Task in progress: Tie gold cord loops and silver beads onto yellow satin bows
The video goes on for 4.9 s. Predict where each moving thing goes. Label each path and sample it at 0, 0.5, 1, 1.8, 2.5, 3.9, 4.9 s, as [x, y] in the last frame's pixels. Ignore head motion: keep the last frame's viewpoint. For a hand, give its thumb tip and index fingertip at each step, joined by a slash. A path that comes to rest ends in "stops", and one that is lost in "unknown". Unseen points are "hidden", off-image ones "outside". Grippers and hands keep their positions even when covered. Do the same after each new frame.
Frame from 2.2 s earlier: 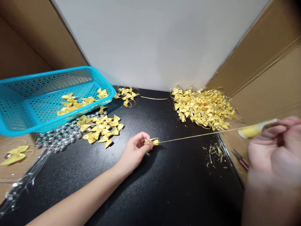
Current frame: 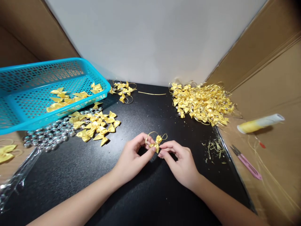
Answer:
gold cord strand: [165, 136] [164, 136] [164, 136] [153, 135] [153, 135] [148, 138] [147, 140]
left hand: [155, 147]/[153, 147] [157, 149]/[154, 148] [157, 149]/[153, 149] [159, 151]/[155, 154] [156, 147]/[154, 155] [155, 148]/[156, 154] [156, 150]/[158, 154]
right hand: [162, 151]/[158, 150] [163, 149]/[161, 152] [164, 149]/[162, 151] [164, 149]/[168, 150] [164, 150]/[167, 152] stops

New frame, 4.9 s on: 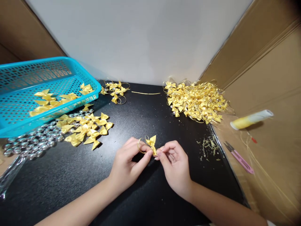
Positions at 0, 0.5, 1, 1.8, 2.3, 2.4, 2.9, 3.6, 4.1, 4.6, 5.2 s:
gold cord strand: [141, 142] [142, 145] [138, 148] [137, 143] [137, 143] [136, 143] [138, 148] [141, 149] [144, 144] [144, 147] [153, 149]
left hand: [150, 152]/[152, 156] [153, 152]/[154, 156] [149, 150]/[150, 157] [147, 148]/[147, 155] [148, 148]/[147, 156] [148, 148]/[147, 156] [148, 151]/[148, 159] [151, 151]/[150, 160] [151, 149]/[150, 146] [154, 149]/[153, 146] [149, 145]/[141, 144]
right hand: [158, 151]/[162, 154] [158, 151]/[162, 153] [156, 153]/[159, 156] [157, 154]/[160, 157] [156, 154]/[160, 157] [157, 154]/[160, 156] [157, 154]/[161, 156] [156, 151]/[161, 155] [158, 146]/[164, 149] [154, 149]/[160, 149] [168, 148]/[164, 148]

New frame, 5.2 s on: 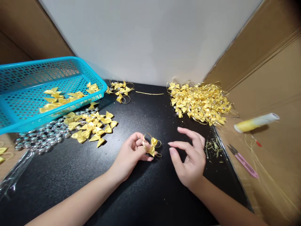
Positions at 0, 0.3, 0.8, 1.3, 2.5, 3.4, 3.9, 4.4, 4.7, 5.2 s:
yellow satin bow: [153, 147] [156, 150] [156, 149] [158, 147] [154, 143] [154, 142] [155, 144] [155, 144] [153, 140] [152, 139]
gold cord strand: [156, 148] [158, 143] [158, 140] [163, 141] [169, 142] [178, 133] [166, 151] [161, 156] [167, 154] [191, 157]
left hand: [153, 144]/[144, 143] [156, 153]/[148, 150] [158, 155]/[155, 149] [155, 150]/[153, 147] [155, 145]/[151, 142] [155, 144]/[150, 142] [156, 144]/[150, 142] [155, 143]/[150, 141] [154, 141]/[149, 139] [153, 141]/[151, 140]
right hand: [171, 147]/[168, 147] [159, 151]/[158, 149] [159, 148]/[159, 152] [163, 147]/[164, 150] [187, 139]/[187, 141] [205, 131]/[205, 132] [175, 150]/[175, 150] [171, 155]/[170, 155] [183, 156]/[182, 155] [245, 174]/[247, 170]

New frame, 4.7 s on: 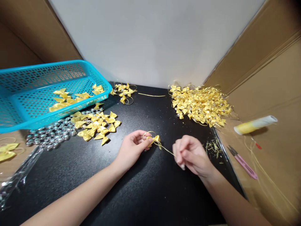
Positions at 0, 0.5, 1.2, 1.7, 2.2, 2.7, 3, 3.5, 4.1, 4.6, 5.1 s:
gold cord strand: [169, 151] [191, 154] [215, 134] [200, 141] [196, 155] [175, 155] [159, 153] [159, 151] [156, 146] [159, 151] [162, 154]
left hand: [155, 141]/[151, 138] [155, 140]/[153, 139] [154, 142]/[153, 140] [155, 139]/[153, 139] [146, 141]/[143, 137] [168, 163]/[168, 179] [150, 134]/[158, 138] [167, 158]/[165, 173] [161, 150]/[165, 164] [163, 156]/[166, 169] [159, 153]/[163, 161]
right hand: [183, 153]/[183, 153] [240, 168]/[242, 164] [286, 133]/outside [263, 132]/[276, 131] [259, 162]/[267, 160] [207, 147]/[210, 147] [160, 161]/[161, 161] [161, 146]/[160, 142] [162, 150]/[157, 146] [161, 149]/[157, 152] [168, 155]/[168, 158]

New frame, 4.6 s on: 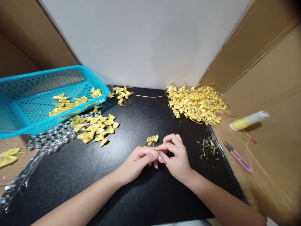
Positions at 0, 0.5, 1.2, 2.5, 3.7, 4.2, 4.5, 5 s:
yellow satin bow: [152, 139] [152, 139] [154, 139] [159, 149] [155, 139] [158, 137] stops
gold cord strand: [157, 150] [159, 153] [172, 131] [172, 132] [168, 131] [172, 130] [175, 133] [175, 134]
left hand: [159, 154]/[163, 167] [156, 152]/[160, 159] [147, 146]/[153, 141] [153, 145]/[155, 148] [152, 133]/[152, 133] [160, 127]/[163, 126] [162, 129]/[168, 128] [167, 132]/[169, 133]
right hand: [158, 148]/[154, 151] [164, 153]/[164, 156] [186, 129]/[187, 131] [188, 125]/[189, 125] [187, 125]/[190, 128] [191, 128]/[193, 130] [195, 128]/[197, 130] [191, 123]/[192, 126]

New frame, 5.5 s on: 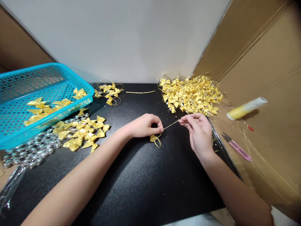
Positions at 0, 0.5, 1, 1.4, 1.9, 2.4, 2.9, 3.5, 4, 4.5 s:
yellow satin bow: [154, 138] [154, 138] [154, 135] [155, 138] [149, 143] stops
gold cord strand: [170, 126] [174, 125] [163, 138] [160, 140] [156, 143] [154, 142] [157, 140] [163, 141] [153, 141] [156, 141]
left hand: [162, 130]/[162, 133] [158, 133]/[156, 136] [155, 138]/[155, 129] [157, 145]/[161, 143] [145, 133]/[141, 131] [148, 143]/[151, 141] [144, 137]/[145, 139] [141, 138]/[141, 142] [141, 139]/[142, 143] [143, 141]/[141, 146]
right hand: [187, 115]/[189, 118] [192, 115]/[193, 118] [167, 134]/[164, 130] [164, 139]/[163, 141] [158, 145]/[159, 148] [156, 143]/[156, 148] [155, 139]/[156, 143] [160, 140]/[159, 140] [148, 140]/[150, 142] [151, 138]/[151, 141]

